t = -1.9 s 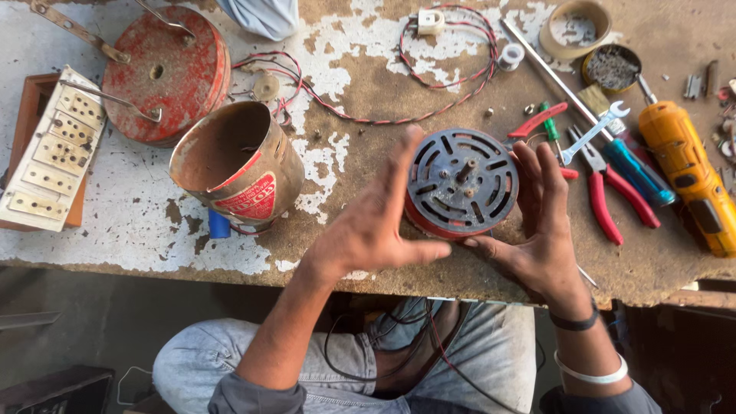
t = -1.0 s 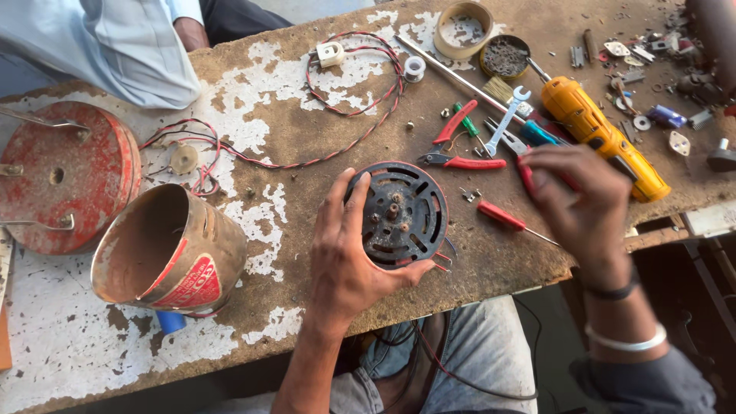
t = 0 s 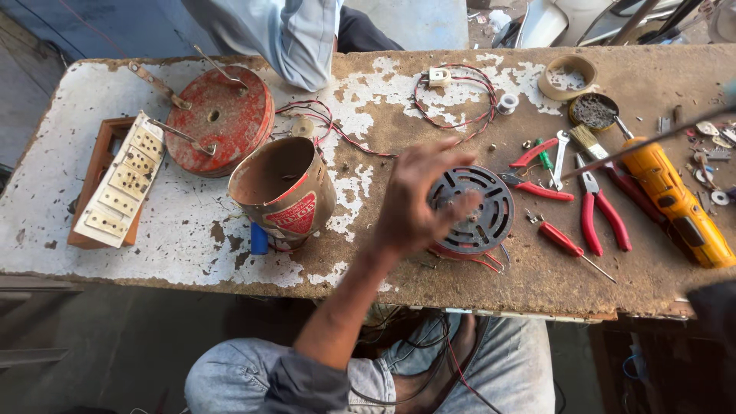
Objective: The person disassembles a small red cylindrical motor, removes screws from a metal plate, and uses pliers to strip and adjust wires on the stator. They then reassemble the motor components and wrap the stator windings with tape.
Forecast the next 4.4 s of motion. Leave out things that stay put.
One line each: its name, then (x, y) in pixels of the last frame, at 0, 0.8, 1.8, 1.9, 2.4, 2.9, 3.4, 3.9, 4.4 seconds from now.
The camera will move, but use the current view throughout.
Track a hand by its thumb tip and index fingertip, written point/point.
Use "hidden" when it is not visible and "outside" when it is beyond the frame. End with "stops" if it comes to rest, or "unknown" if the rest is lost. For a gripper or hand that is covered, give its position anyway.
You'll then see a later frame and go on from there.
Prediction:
long blue-handled screwdriver: (667, 136) (577, 15) (592, 47) (588, 52) (586, 49) (585, 64) (563, 60) (563, 45) (575, 35)
left hand: (482, 199)/(468, 157) (496, 177)/(517, 168) (479, 181)/(495, 177) (479, 178)/(496, 176) (478, 175)/(496, 171) (480, 179)/(497, 176) (482, 173)/(499, 174) (493, 177)/(480, 163) (493, 166)/(516, 159)
right hand: outside outside outside (685, 0)/outside outside (662, 22)/outside (626, 29)/outside (626, 20)/(568, 32) (510, 68)/(509, 43)

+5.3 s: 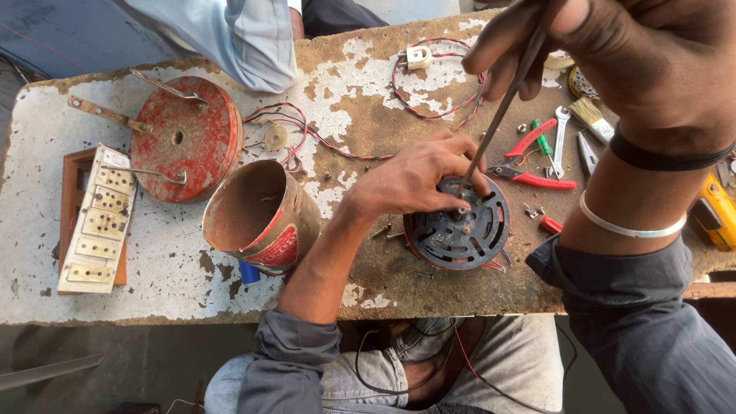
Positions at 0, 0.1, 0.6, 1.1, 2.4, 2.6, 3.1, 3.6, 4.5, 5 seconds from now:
long blue-handled screwdriver: (538, 40) (543, 42) (538, 50) (509, 75) (474, 73) (500, 98) (503, 92) (497, 93) (490, 85) (446, 90)
left hand: (467, 217)/(482, 199) (466, 219)/(480, 205) (448, 181)/(450, 166) (416, 169)/(420, 167) (452, 227)/(462, 216) (450, 225)/(466, 213) (453, 213)/(475, 208) (454, 212)/(472, 209) (441, 233)/(439, 205) (440, 225)/(447, 198)
right hand: (569, 10)/(521, 7) (591, 15)/(540, 31) outside/(534, 40) (530, 51)/(475, 41) (482, 106)/(448, 94) (499, 138)/(483, 138) (507, 138)/(495, 140) (505, 139)/(498, 139) (479, 131)/(448, 90) (456, 139)/(434, 107)

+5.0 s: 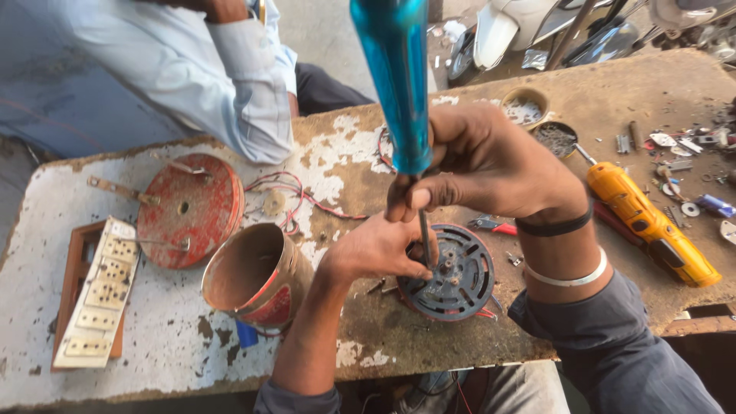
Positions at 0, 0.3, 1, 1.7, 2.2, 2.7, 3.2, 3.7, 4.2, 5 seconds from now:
long blue-handled screwdriver: (412, 167) (419, 194) (432, 203) (460, 198) (456, 200) (438, 200) (447, 199) (441, 201) (445, 202) (482, 206)
left hand: (426, 279)/(430, 254) (423, 281)/(427, 261) (426, 279)/(421, 262) (432, 263)/(430, 239) (432, 260)/(421, 245) (429, 259)/(424, 233) (430, 259)/(428, 235) (429, 260)/(426, 232) (429, 260)/(426, 235) (425, 257)/(418, 244)
right hand: (423, 204)/(404, 179) (440, 217)/(411, 214) (458, 217)/(434, 215) (479, 223)/(455, 204) (471, 217)/(452, 209) (459, 218)/(434, 206) (467, 219)/(438, 202) (460, 221)/(438, 205) (466, 224)/(439, 204) (500, 236)/(481, 224)

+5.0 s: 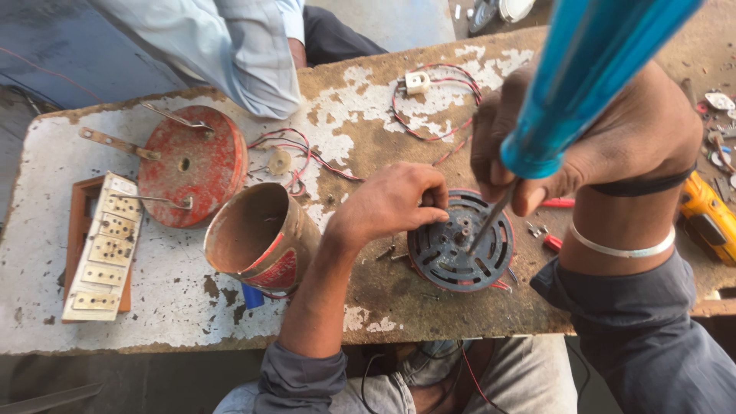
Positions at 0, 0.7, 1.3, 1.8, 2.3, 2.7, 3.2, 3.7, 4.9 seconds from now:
long blue-handled screwdriver: (529, 159) (550, 163) (525, 158) (530, 160) (522, 145) (619, 91) (565, 95) (560, 84) (494, 85)
left hand: (444, 219)/(437, 205) (438, 240)/(437, 227) (414, 226)/(405, 210) (493, 260)/(500, 246) (468, 269)/(482, 250) (470, 261)/(470, 242) (474, 257)/(491, 229) (474, 250)/(480, 240) (457, 306)/(495, 171)
right hand: (549, 196)/(525, 182) (563, 206)/(515, 216) (543, 182)/(460, 179) (538, 202)/(482, 190) (541, 166)/(498, 176) (647, 67)/(578, 61) (566, 64)/(537, 61) (537, 60)/(527, 74) (517, 98)/(519, 94)

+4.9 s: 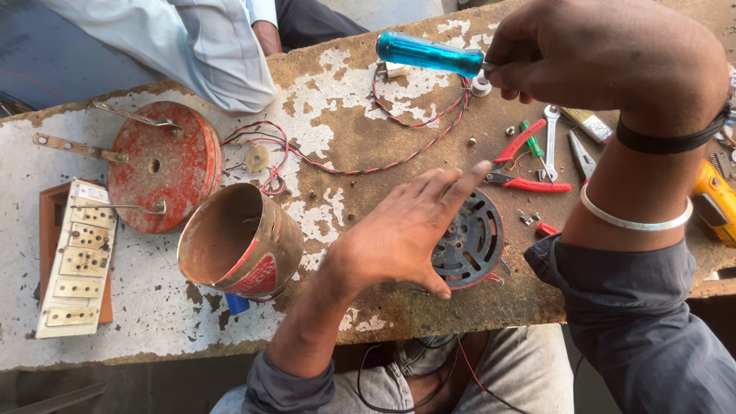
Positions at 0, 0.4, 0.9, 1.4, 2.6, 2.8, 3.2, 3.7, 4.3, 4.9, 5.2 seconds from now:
red cylindrical motor: (451, 241) (451, 241) (451, 241) (450, 237) (454, 246) (453, 255) (449, 257) (461, 260) (454, 256) (460, 250) (470, 252)
round slotted metal plate: (452, 236) (459, 233) (367, 197) stops
long blue-handled screwdriver: (477, 64) (477, 63) (560, 68) (491, 51) (518, 138) stops
left hand: (447, 302)/(481, 160) (452, 303)/(478, 155) (373, 192)/(351, 145) (438, 273)/(466, 174) (422, 262)/(386, 206) (449, 334)/(438, 315) (465, 358)/(445, 309) (410, 321)/(396, 301) (433, 306)/(401, 287) (422, 293)/(385, 241) (447, 269)/(405, 210)
right hand: (502, 80)/(504, 74) (502, 80)/(505, 72) (513, 20)/(519, 45) (515, 61)/(512, 62) (493, 252)/(517, 193) (491, 251)/(497, 202) (498, 255)/(514, 207) (507, 254)/(526, 206) (501, 256)/(519, 207) (504, 251)/(519, 205) (507, 257)/(523, 218)

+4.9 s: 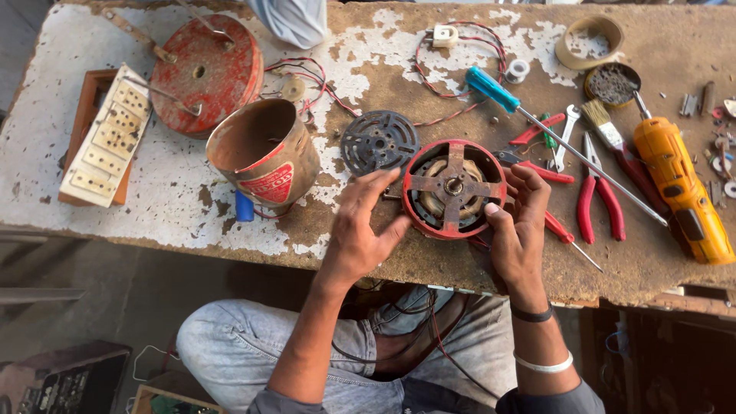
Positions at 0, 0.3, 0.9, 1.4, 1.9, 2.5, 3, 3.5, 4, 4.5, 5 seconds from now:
red cylindrical motor: (454, 189) (463, 187) (474, 217) (474, 222) (473, 224) (481, 232) (450, 241) (439, 230) (425, 227) (403, 248) (398, 253)
left hand: (411, 229)/(388, 173) (438, 204)/(413, 149) (443, 247)/(428, 192) (451, 259)/(434, 210) (446, 260)/(432, 212) (429, 240)/(451, 206) (468, 272)/(394, 188) (439, 250)/(391, 167) (443, 258)/(399, 182) (450, 273)/(405, 193) (448, 284)/(420, 207)
right hand: (493, 207)/(516, 168) (495, 212)/(518, 179) (506, 252)/(541, 217) (511, 248)/(537, 194) (510, 249)/(522, 200) (521, 277)/(527, 213) (456, 310)/(500, 249) (449, 294)/(477, 251) (494, 228)/(501, 201) (295, 174)/(259, 112) (213, 43)/(225, 9)

